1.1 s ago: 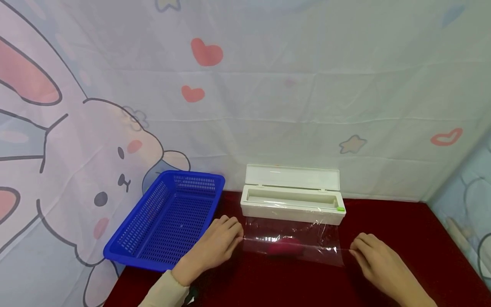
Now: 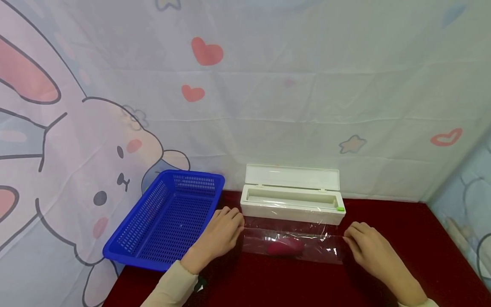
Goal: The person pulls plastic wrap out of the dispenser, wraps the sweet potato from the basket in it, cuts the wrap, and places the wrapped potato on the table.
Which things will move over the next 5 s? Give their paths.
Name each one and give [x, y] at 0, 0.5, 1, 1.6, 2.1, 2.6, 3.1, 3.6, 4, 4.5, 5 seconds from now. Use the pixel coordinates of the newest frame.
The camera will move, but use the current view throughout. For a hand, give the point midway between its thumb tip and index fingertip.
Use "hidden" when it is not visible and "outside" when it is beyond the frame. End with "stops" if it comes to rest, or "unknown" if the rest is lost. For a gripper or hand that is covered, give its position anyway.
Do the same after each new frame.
left hand: [241, 221] [242, 218] [241, 217] [239, 217] [241, 218] [241, 219] [242, 225] [241, 229] stops
right hand: [337, 234] [336, 231] [335, 228] [330, 229] [331, 230] [331, 232] [329, 237] [329, 241] [329, 242] [329, 245] [329, 246]

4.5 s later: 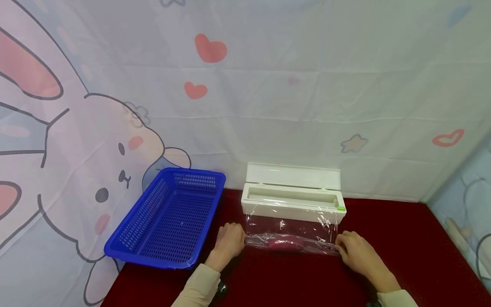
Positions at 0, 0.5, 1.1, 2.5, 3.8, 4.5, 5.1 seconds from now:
clear plastic wrap sheet: [292, 240] [293, 240] [294, 242] [312, 235] stops
left hand: [242, 231] [242, 231] [242, 232] [249, 222] [271, 215] [285, 209] [289, 209]
right hand: [329, 243] [330, 244] [330, 244] [337, 232] [332, 204] stops

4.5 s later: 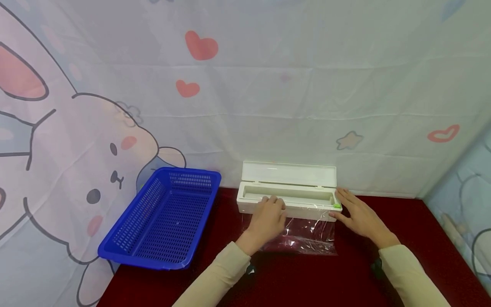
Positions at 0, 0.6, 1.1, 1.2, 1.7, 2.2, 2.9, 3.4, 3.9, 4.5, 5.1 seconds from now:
left hand: [281, 208] [285, 208] [292, 206] [294, 205] [309, 200] [321, 201] [329, 201] [329, 201] [327, 202] [325, 202] [322, 201]

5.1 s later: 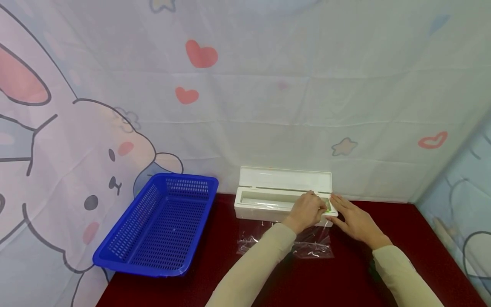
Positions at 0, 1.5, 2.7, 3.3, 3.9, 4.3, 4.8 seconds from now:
green cutter slider: [327, 211] [318, 210] [313, 210] [309, 209] [304, 209] [302, 209] [299, 208]
left hand: [319, 205] [312, 205] [307, 205] [304, 205] [297, 205] [297, 205] [293, 204]

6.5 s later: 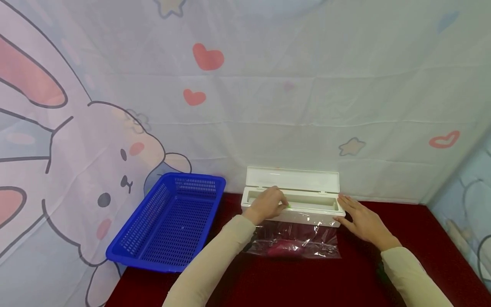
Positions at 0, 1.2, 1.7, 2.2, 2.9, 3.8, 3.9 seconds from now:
green cutter slider: [288, 206] [270, 204] [265, 203] [262, 203] [255, 202] [250, 201] [249, 202]
left hand: [283, 203] [264, 203] [262, 201] [260, 201] [255, 200] [249, 200] [248, 200]

